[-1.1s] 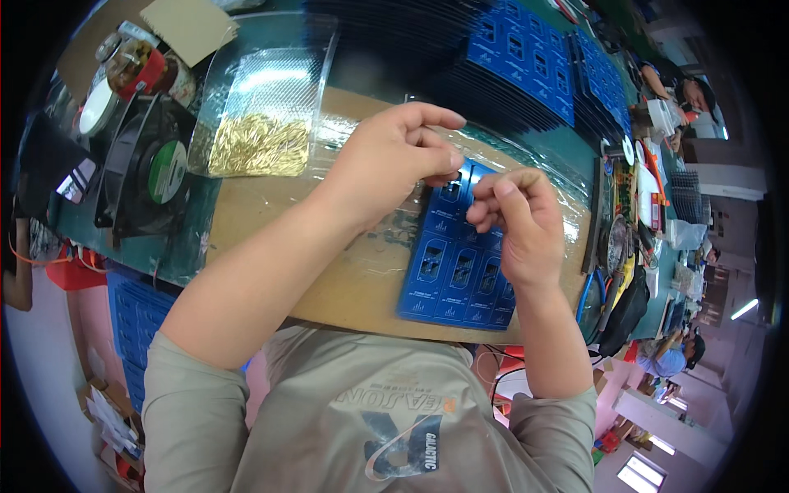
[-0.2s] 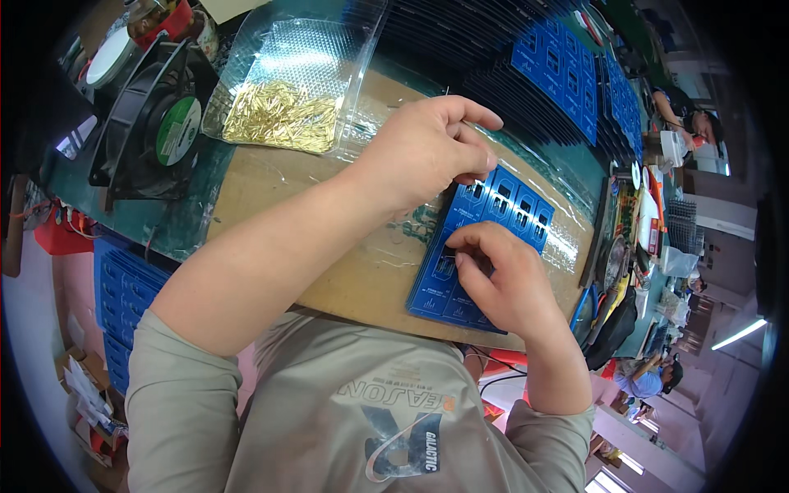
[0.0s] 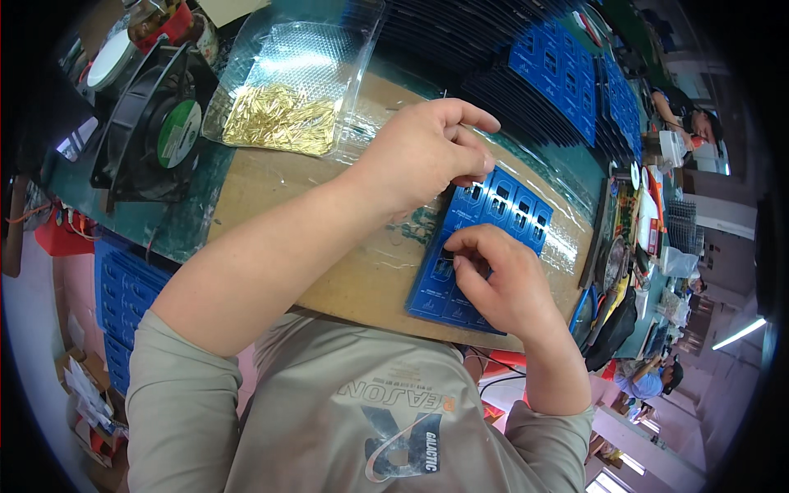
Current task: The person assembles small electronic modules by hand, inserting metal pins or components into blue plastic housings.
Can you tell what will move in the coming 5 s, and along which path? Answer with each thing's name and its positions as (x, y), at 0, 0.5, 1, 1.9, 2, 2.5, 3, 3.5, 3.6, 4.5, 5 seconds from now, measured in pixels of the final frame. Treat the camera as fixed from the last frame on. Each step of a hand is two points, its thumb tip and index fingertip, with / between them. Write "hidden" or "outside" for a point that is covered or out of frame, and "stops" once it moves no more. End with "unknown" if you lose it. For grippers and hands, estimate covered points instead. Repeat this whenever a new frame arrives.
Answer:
small gold metal pin: hidden hidden hidden (494, 191) (493, 191) (474, 230) (454, 267) (446, 261) (446, 261) hidden hidden
left hand: (497, 165)/(494, 132) (490, 163)/(487, 131) (490, 164)/(487, 132) (496, 199)/(498, 161) (496, 199)/(500, 162) (490, 170)/(487, 140) (495, 173)/(491, 140) (494, 176)/(493, 140) (495, 176)/(493, 140) (489, 194)/(494, 158) (494, 211)/(509, 179)
right hand: (465, 264)/(457, 248) (461, 259)/(452, 243) (459, 263)/(450, 247) (501, 202)/(503, 192) (500, 203)/(500, 195) (452, 298)/(456, 290) (463, 280)/(465, 267) (459, 269)/(461, 260) (460, 268)/(461, 260) (489, 237)/(496, 215) (510, 209)/(511, 207)

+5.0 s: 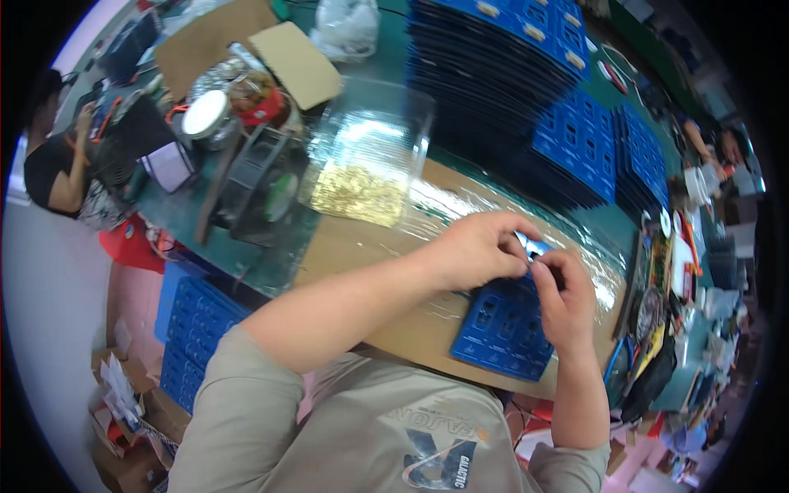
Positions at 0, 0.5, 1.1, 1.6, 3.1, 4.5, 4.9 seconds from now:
small gold metal pin: (530, 263) hidden hidden (483, 307) hidden hidden hidden
small gold metal pin: hidden hidden hidden hidden (522, 264) (484, 319) (481, 315)
left hand: (523, 271)/(536, 244) (450, 176)/(445, 163) (369, 180)/(365, 178) (380, 171)/(372, 169) (509, 263)/(505, 265) (515, 244)/(512, 242) (512, 247)/(510, 243)
right hand: (538, 269)/(539, 267) (560, 300)/(559, 300) (513, 310)/(510, 304) (494, 309)/(492, 304) (534, 289)/(536, 271) (495, 329)/(496, 320) (490, 323)/(494, 317)

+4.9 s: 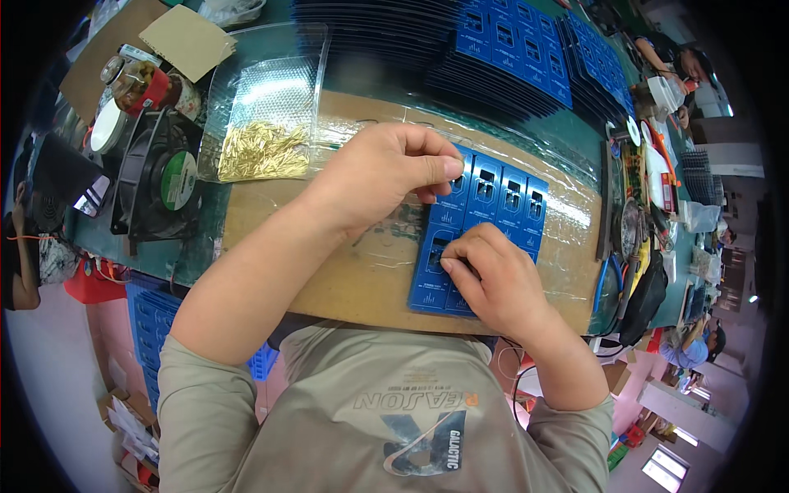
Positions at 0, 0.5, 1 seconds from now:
right hand: (451, 266)/(453, 258) (449, 277)/(448, 272) (446, 283)/(443, 268)

